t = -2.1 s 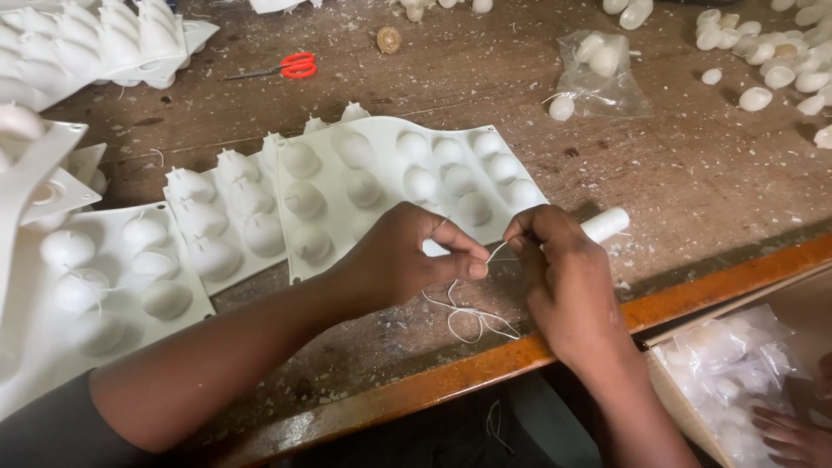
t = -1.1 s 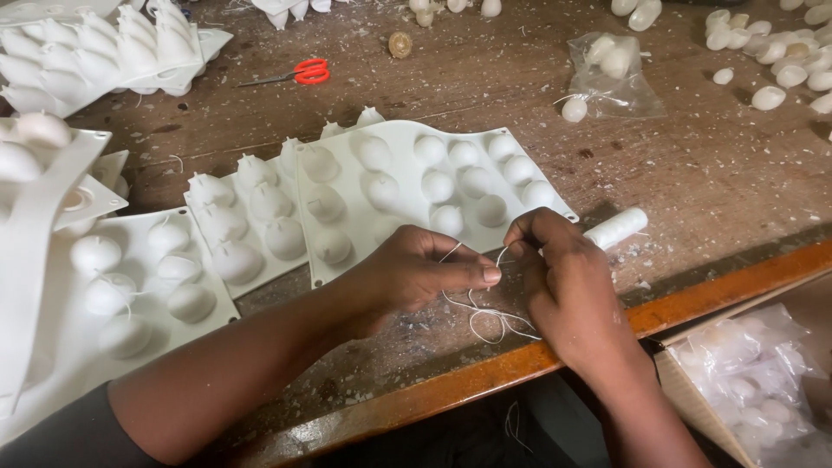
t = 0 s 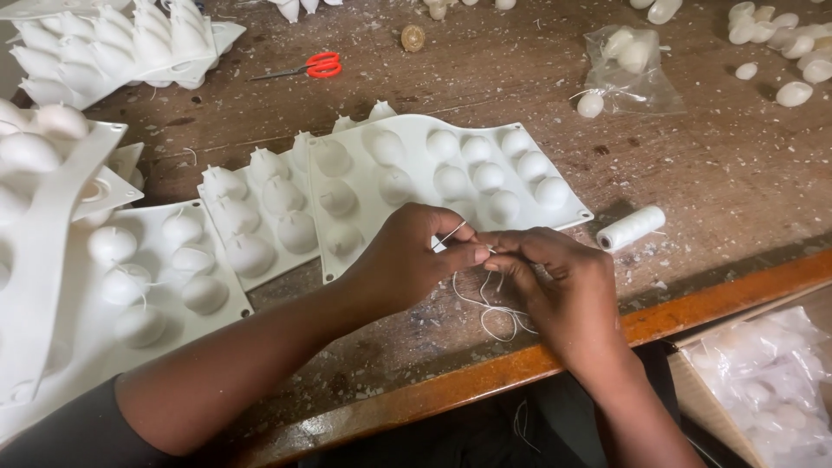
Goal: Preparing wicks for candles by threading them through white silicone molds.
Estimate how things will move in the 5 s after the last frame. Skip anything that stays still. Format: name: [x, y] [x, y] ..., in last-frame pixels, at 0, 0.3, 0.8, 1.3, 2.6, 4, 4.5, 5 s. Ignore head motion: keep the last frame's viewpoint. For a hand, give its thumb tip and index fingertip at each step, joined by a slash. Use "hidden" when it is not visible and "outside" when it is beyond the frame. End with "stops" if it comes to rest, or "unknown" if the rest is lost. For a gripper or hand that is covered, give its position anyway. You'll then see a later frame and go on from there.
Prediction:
thin metal needle: [452, 233] [465, 223] [481, 240] [482, 247] [483, 253] [473, 262] [500, 274] [493, 275]
white wick string: [491, 252] [493, 259] [491, 232] [488, 260] [488, 260] [483, 230] [525, 221] [524, 227]
left hand: [481, 254]/[476, 257] [470, 236]/[482, 245] [485, 241]/[493, 263] [482, 248]/[500, 259] [483, 251]/[492, 271] [478, 234]/[471, 213] [331, 185]/[343, 178] [311, 193]/[299, 147]
right hand: [505, 259]/[491, 243] [507, 245]/[504, 238] [505, 237]/[497, 229] [504, 238]/[497, 232] [505, 238]/[497, 230] [483, 248]/[475, 251] [523, 229]/[511, 233] [518, 242]/[508, 220]

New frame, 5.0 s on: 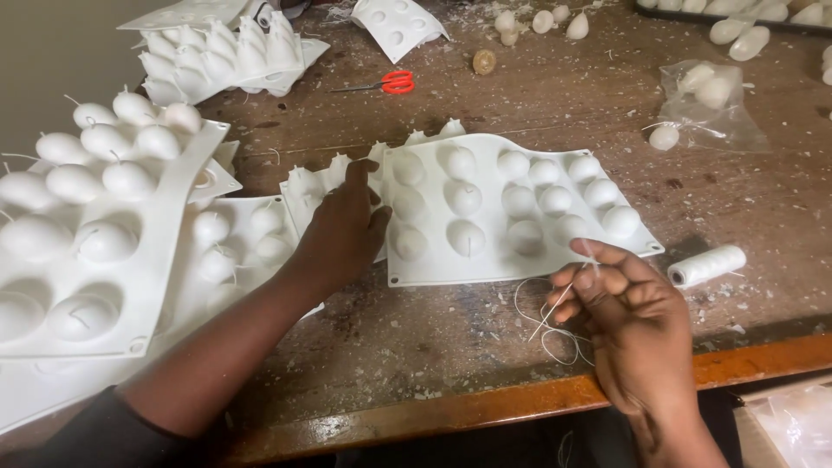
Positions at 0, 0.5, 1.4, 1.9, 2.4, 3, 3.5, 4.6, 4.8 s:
white silicone egg mold: [504, 212] [512, 215] [463, 243] [464, 246] [464, 247] [467, 248] [466, 251] [461, 286] [457, 284]
thin metal needle: [554, 308] [601, 277] [503, 239] [502, 242] [499, 242] [485, 241] [489, 248] hidden hidden
white wick string: [591, 263] [665, 248] [538, 255] [535, 259] [534, 258] [496, 241] [510, 256] [524, 331] hidden
left hand: [379, 209]/[373, 165] [410, 230]/[421, 176] [468, 262]/[478, 236] [466, 265]/[482, 236] [468, 264]/[480, 236] [473, 261]/[470, 245] [463, 262]/[470, 177] [448, 270]/[459, 213] [438, 275]/[441, 211]
right hand: [584, 277]/[574, 253] [656, 259]/[646, 257] [534, 245]/[540, 239] [535, 252]/[535, 245] [531, 252]/[533, 246] [497, 244]/[499, 232] [506, 261]/[502, 249] [498, 299]/[509, 309] [503, 316]/[508, 316]

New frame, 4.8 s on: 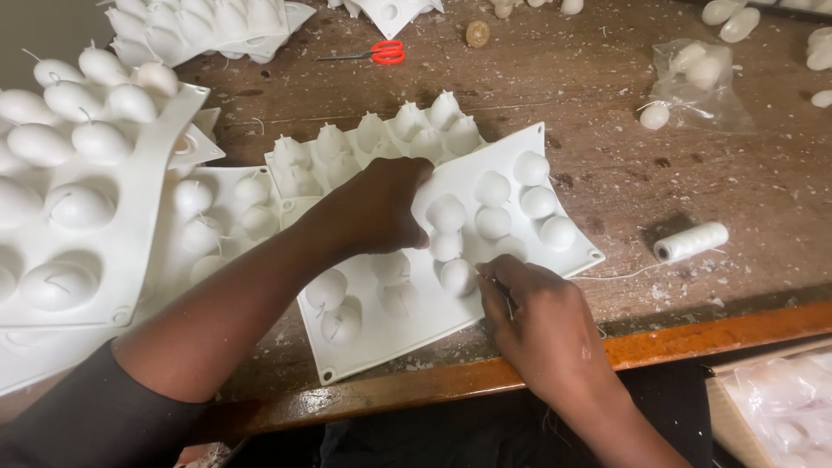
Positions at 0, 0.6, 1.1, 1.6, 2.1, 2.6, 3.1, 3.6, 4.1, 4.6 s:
white silicone egg mold: [442, 254] [447, 253] [447, 254] [462, 274] [445, 286] [444, 284] [438, 283] [436, 282] [440, 287] [448, 274]
thin metal needle: hidden [475, 267] [487, 280] [483, 289] [480, 296] [472, 260] [465, 226] [459, 195] hidden hidden
white wick string: hidden hidden hidden hidden hidden hidden hidden [463, 169] [484, 170] hidden
left hand: [423, 246]/[427, 182] [419, 244]/[450, 209] [446, 263]/[450, 210] [441, 275]/[463, 264] [429, 270]/[452, 224] [440, 298]/[441, 220] [439, 281]/[440, 220] [438, 278]/[438, 222] [443, 282]/[452, 194] [455, 264]/[485, 238]
right hand: [487, 286]/[492, 286] [488, 287]/[491, 291] [533, 269]/[530, 267] [453, 226]/[465, 238] [442, 240]/[440, 248] [441, 206]/[441, 219] [446, 193]/[445, 206] [467, 163]/[465, 172] [472, 175]/[475, 172] [488, 159]/[490, 144]

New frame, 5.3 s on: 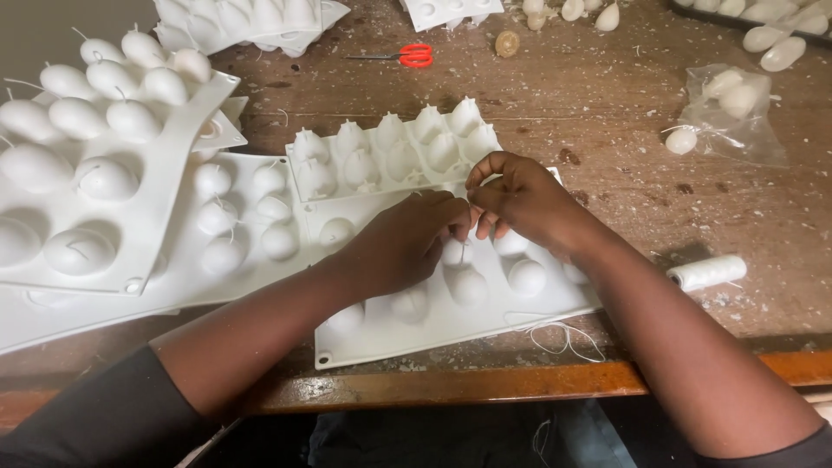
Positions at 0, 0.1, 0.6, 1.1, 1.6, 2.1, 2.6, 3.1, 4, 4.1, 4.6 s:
white wick string: hidden hidden [571, 336] [571, 336] [571, 336] [568, 319] [563, 314] [564, 320] [600, 319] [601, 320] [618, 324]
left hand: [434, 240]/[455, 233] [434, 243]/[457, 238] [440, 242]/[460, 237] [485, 258]/[503, 245] [488, 271]/[504, 272] [550, 320]/[551, 311] [554, 319]/[541, 310] [546, 327]/[536, 322] [530, 329]/[523, 318] [524, 324]/[513, 319] [543, 271]/[533, 275]
right hand: [472, 194]/[470, 192] [472, 194]/[471, 191] [475, 193]/[475, 192] [483, 184]/[474, 188] [599, 251]/[585, 241] [577, 339]/[587, 339] [576, 324]/[586, 318] [582, 336]/[584, 331] [663, 319]/[668, 306] [660, 321]/[666, 310] [686, 326]/[691, 318]

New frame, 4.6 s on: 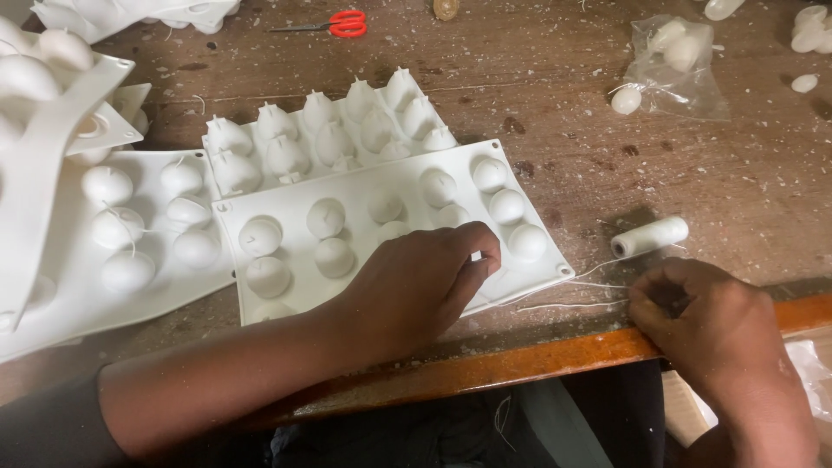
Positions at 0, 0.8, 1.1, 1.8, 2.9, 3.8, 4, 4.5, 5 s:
thin metal needle: hidden hidden hidden hidden [483, 225] [503, 235] [502, 237] [498, 240] [495, 243]
white wick string: [575, 306] [501, 262] [498, 258] [499, 255] hidden [504, 235] stops
left hand: [489, 264]/[480, 267] [486, 257]/[480, 257] [484, 258]/[476, 253] [488, 249]/[479, 258] [480, 232]/[479, 234] [500, 251]/[491, 250] stops
right hand: [641, 301]/[646, 293] [498, 273]/[509, 254] [517, 264]/[514, 265] [513, 263]/[512, 266] [533, 247]/[527, 237] [516, 244]/[513, 232] stops

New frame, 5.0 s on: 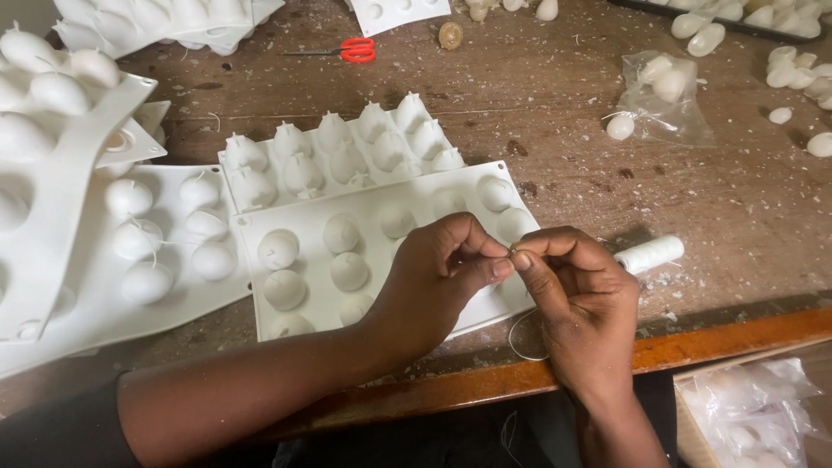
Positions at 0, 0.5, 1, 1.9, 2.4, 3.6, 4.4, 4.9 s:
white silicone egg mold: [403, 256] [403, 256] [403, 256] [403, 256] [403, 256] [403, 256] [418, 266] [419, 266]
thin metal needle: [502, 257] [474, 304] [485, 299] [485, 307] [485, 310] [525, 261] [485, 209] [479, 226]
white wick string: [512, 251] [511, 259] [518, 258] [507, 252] [522, 258] [598, 207] [510, 174] [497, 197]
left hand: [508, 266]/[495, 267] [513, 275]/[492, 274] [516, 266]/[511, 250] [516, 277]/[509, 249] [496, 238]/[491, 241] [457, 206]/[470, 182] [467, 255]/[471, 223] [468, 256]/[467, 231]
right hand: [522, 260]/[519, 250] [521, 266]/[515, 258] [523, 262]/[513, 265] [510, 269]/[503, 264] [507, 272]/[501, 265] [590, 218]/[577, 224] [509, 187]/[506, 175] [494, 204]/[494, 199]

